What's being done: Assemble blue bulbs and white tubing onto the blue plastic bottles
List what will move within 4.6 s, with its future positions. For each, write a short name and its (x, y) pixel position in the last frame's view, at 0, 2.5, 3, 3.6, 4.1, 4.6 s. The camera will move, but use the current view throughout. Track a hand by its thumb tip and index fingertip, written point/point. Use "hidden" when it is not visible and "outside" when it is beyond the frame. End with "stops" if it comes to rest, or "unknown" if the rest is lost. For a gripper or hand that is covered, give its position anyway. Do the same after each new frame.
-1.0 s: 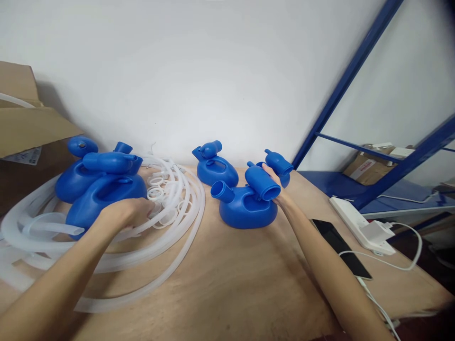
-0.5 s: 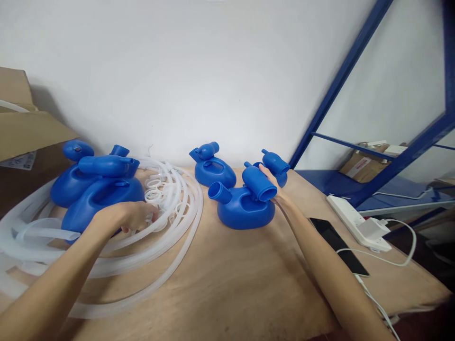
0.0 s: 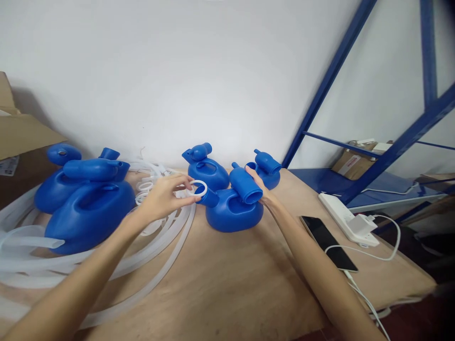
white plastic ring: (198, 188) hidden (195, 199) hidden hidden hidden
white plastic ring: hidden hidden (158, 220) (214, 187) (213, 176) (204, 171)
left hand: (198, 196)/(187, 194) (139, 227)/(150, 222) (142, 230)/(161, 217) (215, 180)/(222, 181) (204, 170)/(216, 160) (210, 172)/(207, 157)

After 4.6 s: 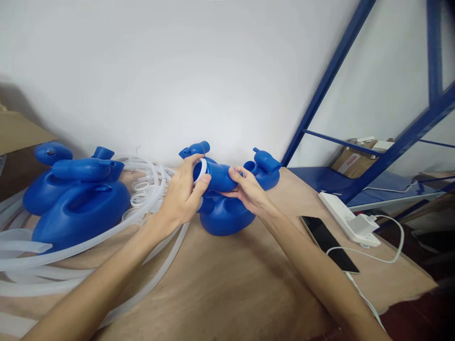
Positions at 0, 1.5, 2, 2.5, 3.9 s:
blue plastic bottle with bulb: (226, 209) (230, 209) (229, 210) (245, 217) (289, 185)
white plastic ring: (200, 171) (206, 186) (209, 191) (237, 202) (283, 160)
left hand: (207, 172)/(204, 156) (230, 197)/(226, 159) (227, 204)/(219, 178) (243, 212)/(244, 184) (158, 216)/(164, 214)
right hand: (225, 164)/(232, 172) (237, 173)/(226, 191) (240, 192)/(232, 172) unknown

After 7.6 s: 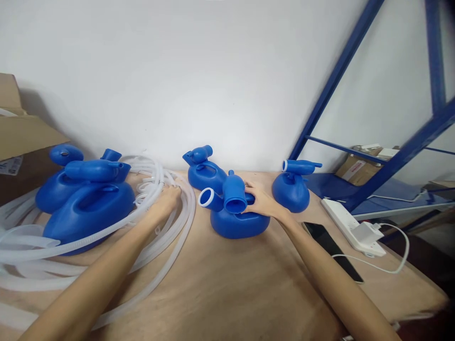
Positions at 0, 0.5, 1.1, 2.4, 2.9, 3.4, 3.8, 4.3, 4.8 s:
blue plastic bottle with bulb: (240, 216) (239, 216) (237, 221) (237, 218) (235, 218) (234, 215) (237, 211) (260, 198) (261, 187)
white plastic ring: (206, 197) (205, 198) hidden hidden hidden hidden (204, 182) hidden hidden
white plastic ring: hidden hidden (226, 194) (224, 205) (222, 202) (220, 199) (225, 197) (251, 176) (249, 164)
left hand: (184, 194)/(182, 191) (174, 193)/(176, 188) (238, 196)/(235, 196) (229, 203)/(228, 188) (229, 213)/(236, 193) (216, 184)/(219, 167) (169, 204)/(161, 203) unknown
right hand: (234, 212)/(232, 196) (235, 215)/(240, 169) (228, 224)/(229, 172) (224, 220)/(222, 171) (223, 215)/(221, 172) (224, 214)/(225, 170) (230, 205)/(231, 166) (252, 187)/(262, 158) (255, 174)/(267, 154)

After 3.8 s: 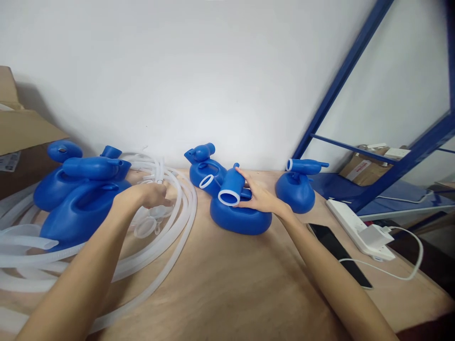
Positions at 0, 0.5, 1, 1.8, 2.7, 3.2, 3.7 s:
blue plastic bottle with bulb: (240, 211) (264, 198) (264, 187) stops
blue plastic bottle with bulb: (207, 171) (207, 171) (207, 171) (204, 184) (228, 210) (229, 204) (224, 209)
white plastic ring: (229, 197) (255, 175) (253, 163) stops
white plastic ring: hidden hidden hidden (151, 194) (199, 192) (204, 194) (201, 200)
right hand: (233, 205)/(235, 165) (255, 187)/(266, 157) (259, 173)/(272, 153) (217, 191)/(222, 168) (230, 206)/(232, 188) (229, 205)/(232, 189) (231, 203)/(224, 184)

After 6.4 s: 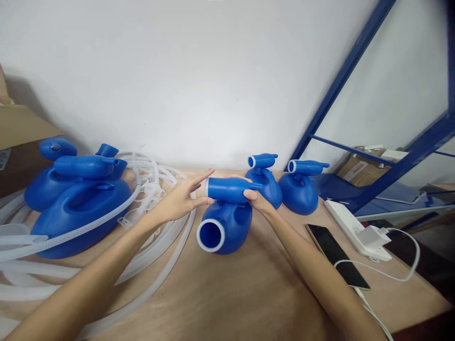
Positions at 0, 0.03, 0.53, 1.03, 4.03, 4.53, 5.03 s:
blue plastic bottle with bulb: (264, 186) (264, 186) (264, 186) (263, 188) (260, 206) (260, 210) (261, 221)
blue plastic bottle with bulb: (229, 222) (228, 221) (225, 206) (222, 178) stops
white plastic ring: (251, 161) (251, 161) (251, 161) (253, 160) (247, 173) (244, 178) (264, 208)
white plastic ring: (210, 235) (206, 231) (198, 201) (199, 167) (194, 164) stops
left hand: (218, 202)/(217, 170) (218, 201)/(217, 170) (208, 208)/(212, 187) (202, 174)/(199, 159) unknown
right hand: (236, 187)/(225, 179) (235, 187)/(225, 178) (235, 181)/(237, 174) (257, 175)/(272, 160) (248, 182)/(259, 162) (247, 189)/(257, 160) (258, 215)/(250, 163)

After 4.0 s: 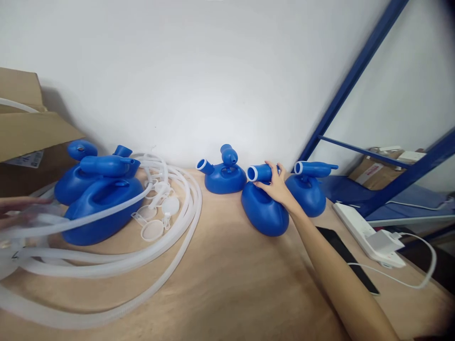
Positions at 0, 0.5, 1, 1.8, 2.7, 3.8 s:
blue plastic bottle with bulb: (264, 206) (264, 209) (265, 219) (256, 223) (261, 223) (261, 221)
white plastic ring: hidden hidden (230, 192) (219, 203) (221, 202) (223, 198)
white plastic ring: (252, 173) (248, 178) (267, 207) (258, 213) (260, 216) (277, 206)
translucent white tube with cap: hidden hidden hidden (129, 168) (140, 161) (151, 175)
right hand: (253, 182)/(264, 162) (252, 188)/(262, 160) (262, 213)/(255, 164) (254, 221)/(239, 173) (253, 223)/(248, 180) (256, 221)/(258, 184)

